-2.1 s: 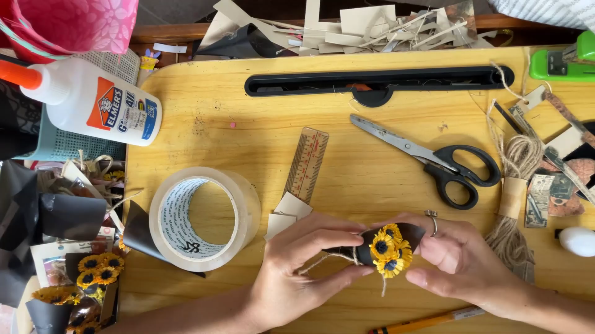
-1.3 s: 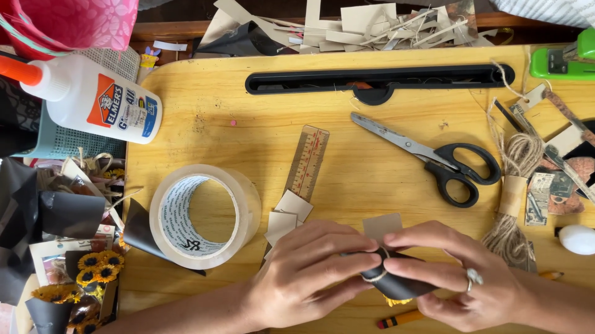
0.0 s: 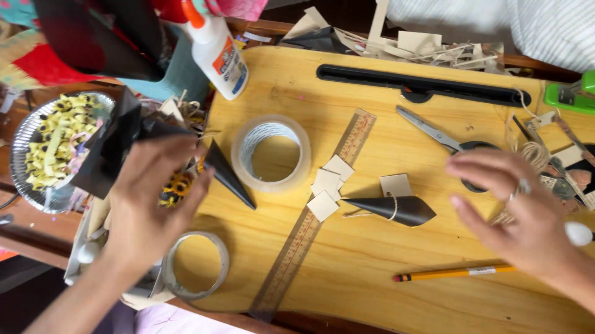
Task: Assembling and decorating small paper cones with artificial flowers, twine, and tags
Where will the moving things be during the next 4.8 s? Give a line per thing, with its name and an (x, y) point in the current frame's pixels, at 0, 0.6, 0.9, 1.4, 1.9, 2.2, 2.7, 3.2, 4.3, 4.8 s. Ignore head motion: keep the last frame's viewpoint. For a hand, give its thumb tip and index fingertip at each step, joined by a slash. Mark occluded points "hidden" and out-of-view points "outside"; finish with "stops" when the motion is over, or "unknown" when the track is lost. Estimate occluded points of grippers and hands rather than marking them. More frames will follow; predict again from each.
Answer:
black-handled scissors: (457, 148) (451, 157) (451, 154) (509, 144) (518, 164) (528, 194) (467, 273) (450, 283) (450, 288) (455, 320)
thin roll of white double-sided tape: (196, 264) (196, 264) (196, 264) (201, 233) (199, 230) (275, 298) (372, 294) (382, 291) (408, 324) (386, 314)
left hand: (210, 171)/(204, 152) (224, 248)/(242, 188) outside/(157, 267) outside/(197, 260) (190, 256)/(229, 222) outside/(297, 290) outside/(386, 248) outside/(401, 261) outside/(403, 321) outside/(406, 290)
right hand: (451, 197)/(451, 167) (458, 182)/(467, 148) (462, 180)/(468, 156) (524, 186)/(503, 166) (532, 209)/(519, 189) (540, 250)/(526, 213) (441, 311)/(428, 272) (426, 314)/(412, 278) (414, 293)/(419, 274) (415, 332)/(416, 290)

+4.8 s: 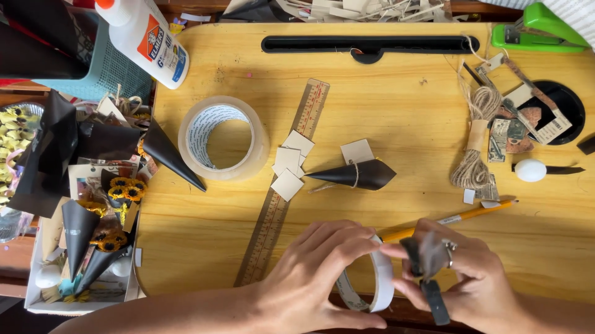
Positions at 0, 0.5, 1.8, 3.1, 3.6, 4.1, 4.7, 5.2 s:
black-handled scissors: (426, 267) (418, 262) (428, 250) (438, 250) (428, 251) (421, 248) (428, 238) (437, 122)
thin roll of white double-sided tape: (365, 275) (368, 272) (364, 265) (349, 259) (350, 259) (348, 259) (330, 253) (200, 239)
left hand: (384, 324)/(374, 246) (391, 313)/(387, 245) (386, 316)/(392, 249) (364, 310)/(361, 246) (366, 311)/(365, 253) (362, 308)/(362, 250) (343, 297)/(325, 210) (238, 271)/(223, 193)
right hand: (391, 287)/(387, 245) (395, 288)/(411, 266) (401, 267)/(411, 275) (471, 285)/(436, 239) (459, 285)/(427, 244) (448, 277)/(454, 261) (455, 267)/(428, 207) (459, 158)/(470, 118)

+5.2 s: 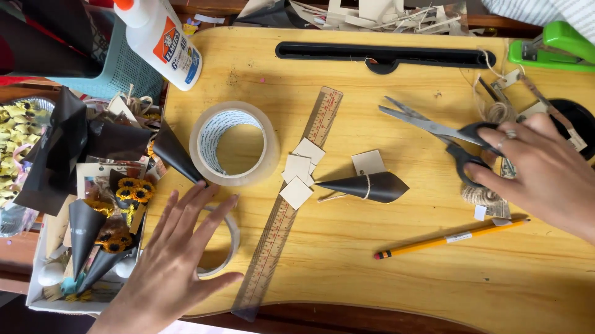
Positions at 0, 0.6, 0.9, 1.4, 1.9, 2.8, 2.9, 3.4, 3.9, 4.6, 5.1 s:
black paper cone with sunflowers: (371, 186) (371, 186) (371, 186) (377, 185) (372, 189) (370, 197) (371, 196) (380, 201) (382, 202) (373, 201) (374, 201)
black-handled scissors: (449, 135) (436, 125) stops
beige paper tag with twine loop: (367, 163) (367, 163) (367, 163) (367, 161) (368, 165) (358, 178) (359, 177) (361, 172) (363, 171) hidden hidden
small strip of white tape: hidden (384, 240) (391, 234) (377, 173) (380, 190) (372, 198) (371, 197) (370, 195) (377, 197) (374, 202) (374, 201)
left hand: (245, 277)/(235, 198) (336, 295)/(385, 237) (344, 283)/(391, 238) (376, 203)/(375, 176) (366, 200)/(365, 174) (370, 208)/(370, 181) (370, 203)/(370, 181) (370, 203)/(374, 188) stops
right hand: (471, 172)/(483, 131) (392, 253)/(385, 231) (399, 247)/(395, 234) (381, 196)/(383, 168) (391, 194)/(385, 192) (376, 193)/(376, 196) (376, 192)/(375, 196) (371, 192)/(378, 200) (385, 196)/(390, 199) (377, 190)/(383, 201) (378, 193)/(384, 204)

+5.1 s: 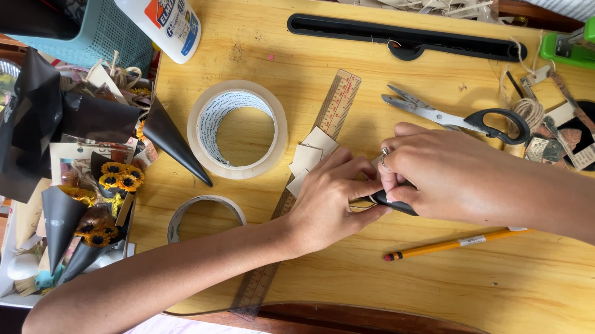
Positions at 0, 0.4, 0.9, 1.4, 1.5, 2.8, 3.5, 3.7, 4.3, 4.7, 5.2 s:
right hand: (396, 194)/(401, 205) (399, 193)/(403, 206) (391, 190)/(397, 194) (387, 202)/(385, 138) (391, 198)/(393, 169) (388, 198)/(396, 195) (405, 195)/(389, 193) (406, 196)/(388, 192) (388, 200)/(403, 197) (390, 197)/(404, 197) (386, 204)/(403, 191)

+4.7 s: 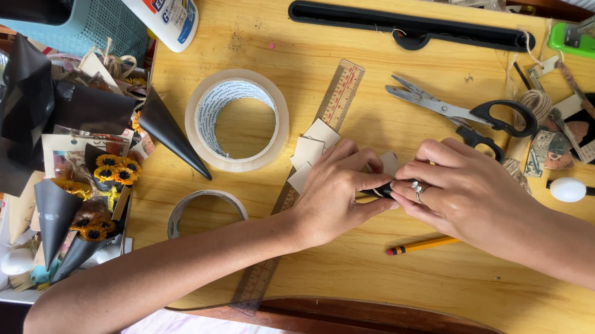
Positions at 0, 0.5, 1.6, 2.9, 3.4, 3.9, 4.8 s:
black paper cone with sunflowers: (384, 191) (384, 191) (389, 193) (398, 194) (418, 189) (432, 196) (475, 155)
beige paper tag with twine loop: (390, 163) (390, 163) (390, 164) (389, 162) (396, 167) (402, 195) (422, 196)
small strip of white tape: hidden hidden hidden (397, 193) (428, 196) (441, 189) (472, 173)
left hand: (392, 202)/(399, 184) (395, 202)/(398, 186) (395, 202)/(401, 184) (392, 203)/(397, 184) (412, 217)/(400, 175) (428, 196)/(441, 176) (462, 169)/(461, 176)
right hand: (394, 191)/(408, 191) (390, 199)/(407, 185) (395, 194)/(393, 190) (398, 221)/(396, 185) (440, 189)/(423, 176) (480, 191)/(430, 175) (487, 177)/(498, 159)

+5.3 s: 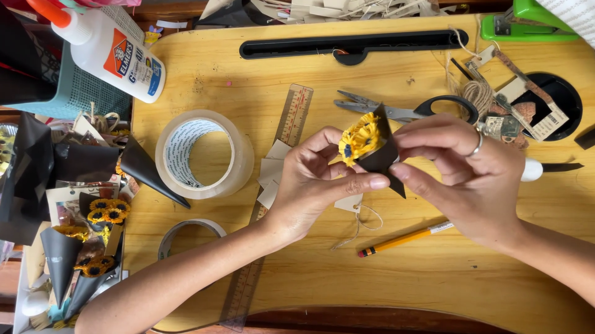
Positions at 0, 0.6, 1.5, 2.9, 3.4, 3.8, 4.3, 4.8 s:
black paper cone with sunflowers: (377, 150) (371, 156) (365, 155) (368, 171) (377, 178) (375, 157) (367, 153) (364, 156)
small strip of white tape: (394, 163) hidden hidden hidden hidden (396, 177) (389, 165) hidden
left hand: (378, 186)/(354, 163) (378, 186)/(371, 162) (378, 183)/(367, 168) (362, 178)/(357, 163) (373, 186)/(366, 163) (381, 185)/(373, 164) (375, 178)/(363, 159) (378, 183)/(364, 167)
right hand: (396, 171)/(400, 141) (391, 167)/(397, 156) (391, 164)/(396, 152) (389, 166)/(395, 160) (385, 183)/(401, 171) (398, 182)/(400, 178) (388, 166)/(392, 161) (389, 165)/(396, 162)

